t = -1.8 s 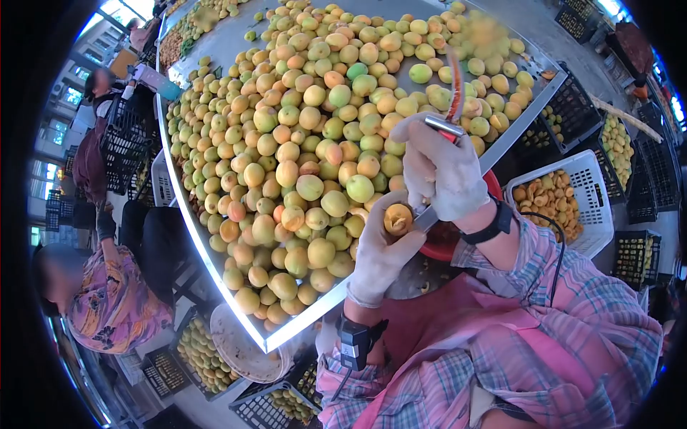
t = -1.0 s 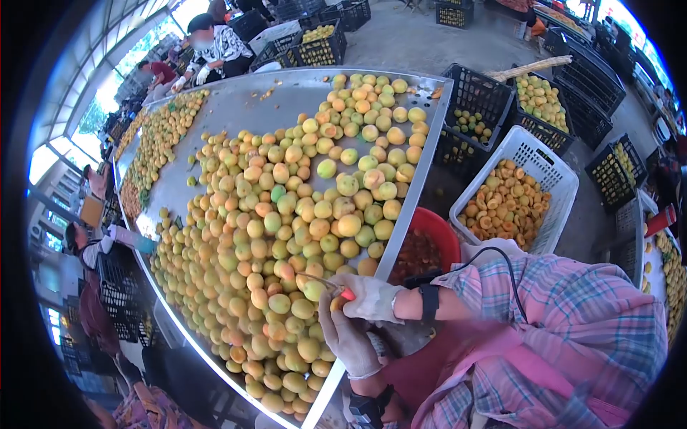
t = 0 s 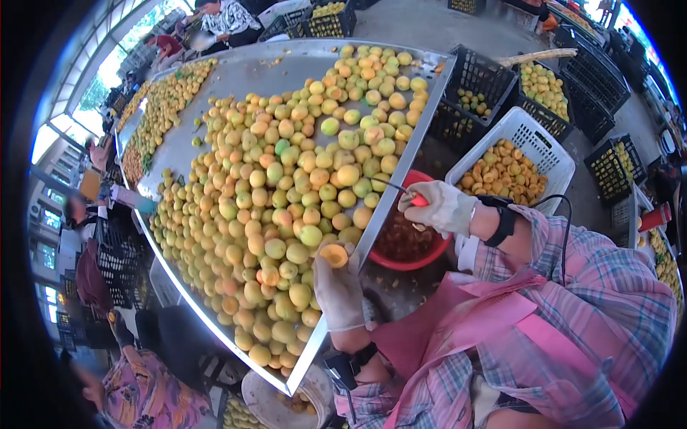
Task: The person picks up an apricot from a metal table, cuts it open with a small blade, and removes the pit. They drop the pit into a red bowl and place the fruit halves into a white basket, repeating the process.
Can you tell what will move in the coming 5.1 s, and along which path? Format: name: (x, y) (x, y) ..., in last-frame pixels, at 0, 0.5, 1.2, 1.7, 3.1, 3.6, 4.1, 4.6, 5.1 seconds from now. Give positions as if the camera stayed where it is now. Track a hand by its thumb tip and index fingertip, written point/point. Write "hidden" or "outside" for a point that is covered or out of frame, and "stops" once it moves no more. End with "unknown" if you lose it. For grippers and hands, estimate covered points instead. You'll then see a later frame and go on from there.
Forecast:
curved knife with red handle: (412, 196) (380, 240) (486, 154) (395, 127) (363, 61) (341, 90) (308, 93) (360, 80) (326, 98)
orange apricot half: (334, 255) (376, 251) hidden hidden hidden hidden hidden hidden hidden
left hand: (335, 254)/(331, 242) (376, 260)/(364, 228) (341, 252)/(344, 234) (344, 239)/(344, 222) (348, 222)/(348, 195) (339, 212)/(346, 193) stops
right hand: (408, 214)/(405, 209) (380, 261)/(364, 239) (487, 164)/(484, 156) (387, 136)/(394, 139) (359, 66)/(369, 63) (337, 92)/(344, 93) (301, 97)/(310, 105) (358, 86)/(362, 84) (319, 111)/(328, 113)

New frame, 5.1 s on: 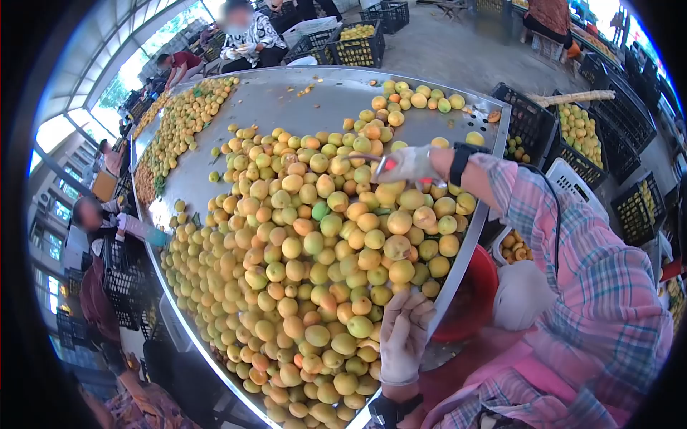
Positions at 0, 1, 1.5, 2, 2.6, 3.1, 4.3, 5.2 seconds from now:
curved knife with red handle: (384, 163) (408, 373) (401, 394) (427, 392) (427, 390) (429, 405) (561, 344) (558, 343)
yellow apricot: hidden (383, 392) (383, 400) (378, 402) (378, 403) (373, 399) (517, 337) (525, 346)
left hand: (404, 318)/(404, 292) (401, 399)/(370, 374) (376, 418)/(383, 373) (351, 423)/(372, 377) (360, 419)/(372, 377) (386, 406)/(359, 385) (530, 335)/(508, 321) (538, 340)/(520, 329)
right hand: (377, 184)/(384, 180) (401, 387)/(381, 361) (403, 401)/(378, 381) (432, 405)/(429, 387) (427, 403)/(425, 392) (430, 401)/(437, 416) (561, 329)/(560, 360) (555, 329)/(558, 357)

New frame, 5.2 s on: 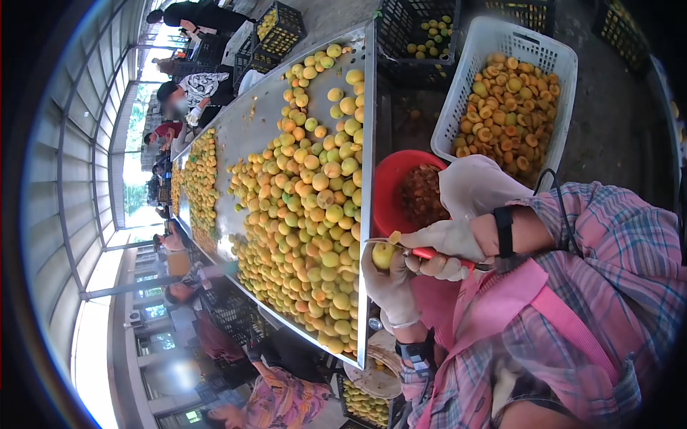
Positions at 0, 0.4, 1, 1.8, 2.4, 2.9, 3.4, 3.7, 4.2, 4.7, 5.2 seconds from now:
curved knife with red handle: (412, 251) (407, 284) (410, 285) (405, 301) (401, 312) (390, 314) (398, 344) (403, 342) (411, 341) stops
yellow apricot: (384, 255) (396, 294) (406, 312) (377, 343) (379, 345) (381, 346) (384, 355) (389, 355) (397, 354) (392, 358) (392, 352)
left hand: (398, 248)/(378, 241) (412, 287)/(390, 283) (422, 306)/(391, 302) (373, 364)/(376, 321) (384, 360)/(374, 325) (388, 353)/(376, 331) (391, 368)/(382, 333) (393, 368)/(385, 332) (409, 363)/(395, 333) (408, 360)/(384, 340) (409, 353)/(378, 341)
right hand: (404, 238)/(417, 266) (403, 288)/(433, 298) (413, 310)/(420, 299) (411, 321)/(397, 305) (410, 320)/(389, 309) (393, 326)/(375, 311) (405, 353)/(376, 338) (411, 351)/(382, 333) (418, 350)/(387, 330) (422, 347)/(382, 335) (420, 340)/(381, 332)

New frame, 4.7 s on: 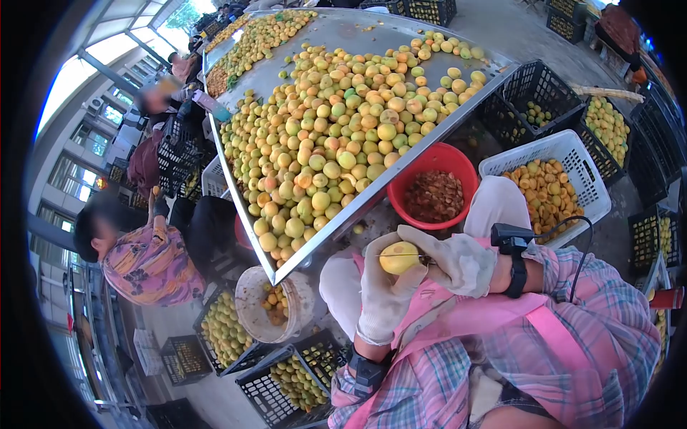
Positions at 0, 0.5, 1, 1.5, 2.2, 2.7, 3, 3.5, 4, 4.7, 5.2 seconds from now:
curved knife with red handle: (423, 256) (423, 253) (424, 253) (426, 251) (424, 254) (416, 252) (417, 252) (419, 261) (430, 276) (436, 293) (431, 271)
yellow apricot: (399, 257) (401, 253) (401, 251) (402, 249) (399, 249) (389, 250) (392, 249) (396, 254) (406, 271) (419, 289) (408, 266)
left hand: (424, 265)/(401, 236) (420, 264)/(395, 232) (420, 258)/(396, 229) (415, 255)/(394, 230) (423, 259)/(390, 230) (411, 254)/(384, 232) (411, 253)/(385, 230) (395, 253)/(394, 234) (411, 276)/(403, 248) (423, 301)/(411, 266) (418, 272)/(413, 258)
right hand: (422, 272)/(405, 227) (423, 266)/(403, 225) (421, 269)/(406, 226) (420, 267)/(407, 223) (420, 263)/(403, 225) (411, 265)/(397, 224) (413, 262)/(397, 223) (412, 276)/(388, 227) (423, 289)/(396, 255) (436, 305)/(405, 276) (424, 285)/(405, 246)

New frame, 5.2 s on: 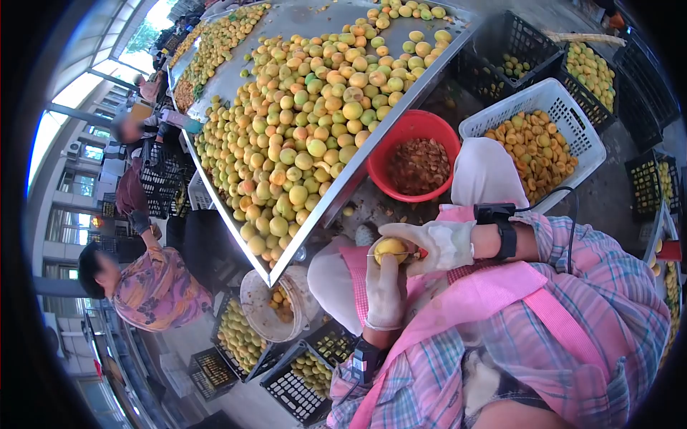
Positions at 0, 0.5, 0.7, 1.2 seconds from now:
curved knife with red handle: (414, 253) (426, 196) (425, 221) (433, 178)
yellow apricot: (390, 252) (376, 251) (372, 256) (393, 259)
left hand: (400, 257)/(394, 242) (363, 253)/(371, 232) (350, 256)/(373, 235) (358, 253)/(391, 234)
right hand: (409, 270)/(383, 231) (408, 218)/(395, 214) (409, 232)/(402, 248) (391, 188)/(376, 202)

